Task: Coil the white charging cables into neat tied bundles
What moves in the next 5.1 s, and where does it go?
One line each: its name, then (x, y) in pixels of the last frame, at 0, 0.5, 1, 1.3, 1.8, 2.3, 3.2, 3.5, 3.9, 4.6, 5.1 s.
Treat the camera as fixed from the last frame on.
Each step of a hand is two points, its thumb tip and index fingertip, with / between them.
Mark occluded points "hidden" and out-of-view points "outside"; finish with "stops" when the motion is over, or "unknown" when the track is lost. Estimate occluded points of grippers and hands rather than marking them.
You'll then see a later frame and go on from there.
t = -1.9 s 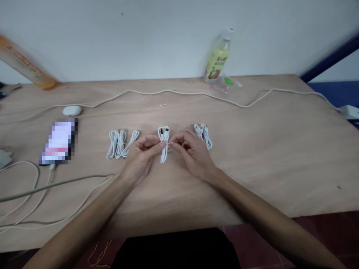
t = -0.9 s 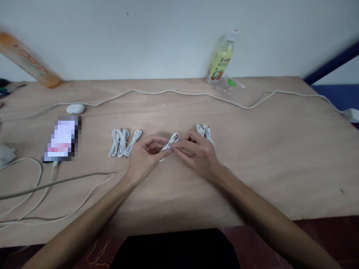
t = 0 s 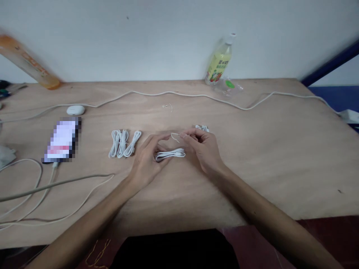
thin white twist tie: (175, 137) (172, 144) (171, 144) (171, 144) (172, 144) (171, 145) (171, 146) (169, 144) stops
left hand: (174, 155)/(172, 138) (167, 144)/(169, 148) (168, 144)/(169, 150) (172, 144)/(170, 149) (171, 144)/(170, 150) (168, 145)/(169, 150) (168, 146)/(169, 151) (167, 143)/(167, 149) (170, 144)/(169, 150) (168, 141)/(166, 149) (173, 143)/(167, 155)
right hand: (178, 133)/(178, 138) (173, 142)/(173, 147) (174, 144)/(172, 149) (175, 143)/(173, 148) (172, 144)/(172, 149) (171, 142)/(173, 150) (171, 142)/(174, 152) (170, 145)/(171, 148) (172, 144)/(174, 150) (170, 149)/(168, 152) (171, 148)/(168, 153)

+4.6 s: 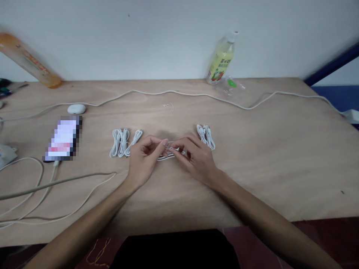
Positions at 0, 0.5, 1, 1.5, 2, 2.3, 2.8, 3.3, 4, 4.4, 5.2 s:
left hand: (169, 140)/(167, 148) (174, 142)/(168, 154) (173, 141)/(165, 155) (167, 146)/(166, 154) (167, 143)/(165, 153) (168, 147)/(167, 155) (170, 147)/(169, 154) (171, 149)/(173, 153) (172, 147)/(172, 156) (170, 145)/(169, 153) (172, 145)/(169, 152)
right hand: (171, 148)/(169, 152) (172, 148)/(169, 152) (173, 147)/(169, 154) (171, 145)/(174, 154) (170, 144)/(175, 155) (171, 146)/(178, 157) (170, 145)/(177, 154) (171, 145)/(178, 154) (170, 144)/(175, 151) (171, 143)/(175, 147) (170, 144)/(177, 150)

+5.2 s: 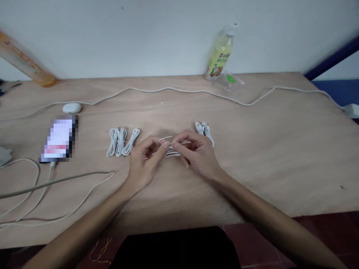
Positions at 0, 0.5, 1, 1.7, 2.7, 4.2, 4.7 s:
thin white twist tie: (167, 139) (169, 146) (170, 144) (170, 140) (173, 139) (171, 147) (171, 146)
left hand: (170, 143)/(167, 151) (175, 149)/(173, 158) (173, 149)/(174, 155) (165, 143)/(169, 150) (170, 139)/(167, 147) (175, 146)/(171, 148) (171, 140)/(167, 147)

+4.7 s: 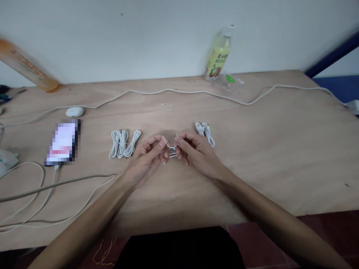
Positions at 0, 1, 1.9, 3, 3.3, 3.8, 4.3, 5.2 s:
coiled white charging cable: (172, 154) (172, 154) (172, 154) (167, 146) (161, 146) (168, 147) (169, 148) (172, 149)
thin white twist tie: (172, 146) (172, 144) (170, 143) (184, 135) stops
left hand: (172, 141)/(168, 148) (171, 139)/(164, 144) (165, 136)/(161, 141) (173, 146)/(173, 148) (170, 137)/(166, 142) (172, 142)/(165, 136) (172, 141)/(164, 140) (173, 141)/(176, 146)
right hand: (172, 139)/(175, 149) (167, 146)/(170, 150) (168, 142)/(171, 147) (185, 133)/(180, 142) (167, 147)/(167, 146) (172, 139)/(175, 136) (172, 143)/(168, 142) (169, 142)/(173, 149)

